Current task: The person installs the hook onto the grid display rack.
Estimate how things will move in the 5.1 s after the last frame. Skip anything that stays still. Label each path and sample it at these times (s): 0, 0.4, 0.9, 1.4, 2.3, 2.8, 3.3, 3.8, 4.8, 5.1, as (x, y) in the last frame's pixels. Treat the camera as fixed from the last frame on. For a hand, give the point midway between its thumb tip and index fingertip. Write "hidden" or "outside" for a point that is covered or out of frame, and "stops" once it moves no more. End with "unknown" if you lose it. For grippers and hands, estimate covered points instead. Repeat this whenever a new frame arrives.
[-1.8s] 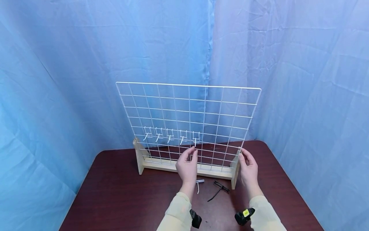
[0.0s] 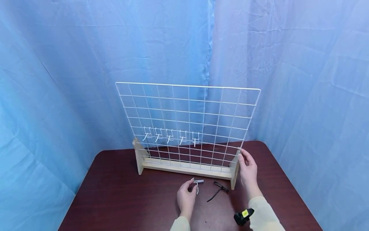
left hand: (198, 182) (198, 185) (200, 187) (200, 188) (198, 190) (198, 190) (198, 190) (198, 191) (198, 186) (197, 183)

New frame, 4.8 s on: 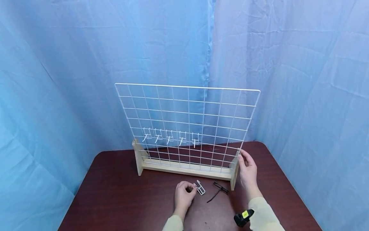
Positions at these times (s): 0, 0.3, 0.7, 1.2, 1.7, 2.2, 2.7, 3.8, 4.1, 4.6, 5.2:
white metal hook: (199, 189) (196, 190) (194, 190) (193, 190) (194, 190) (196, 188) (200, 179) (208, 154) (209, 149) (209, 142) (209, 140)
left hand: (198, 187) (197, 184) (197, 182) (195, 183) (195, 184) (197, 181) (201, 173) (208, 151) (208, 146) (208, 139) (210, 139)

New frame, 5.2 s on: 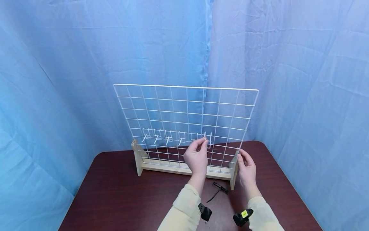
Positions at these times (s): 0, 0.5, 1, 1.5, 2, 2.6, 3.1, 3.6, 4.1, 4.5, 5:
left hand: (209, 138) (210, 146) (209, 151) (210, 161) (210, 171) (211, 181) (213, 189) (214, 194) (214, 197) (210, 196) (206, 192)

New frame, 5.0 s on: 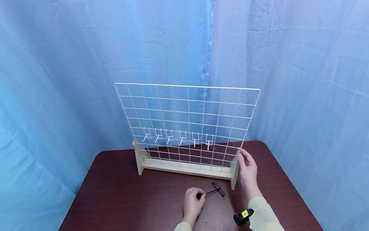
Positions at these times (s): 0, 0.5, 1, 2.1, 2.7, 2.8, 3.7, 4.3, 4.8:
black metal hook: (216, 190) (207, 186) (200, 185) (188, 173) (180, 166) (177, 165) (162, 152) stops
left hand: (207, 192) (199, 184) (195, 178) (184, 167) (176, 162) (173, 160) (155, 153) (158, 158) (158, 163)

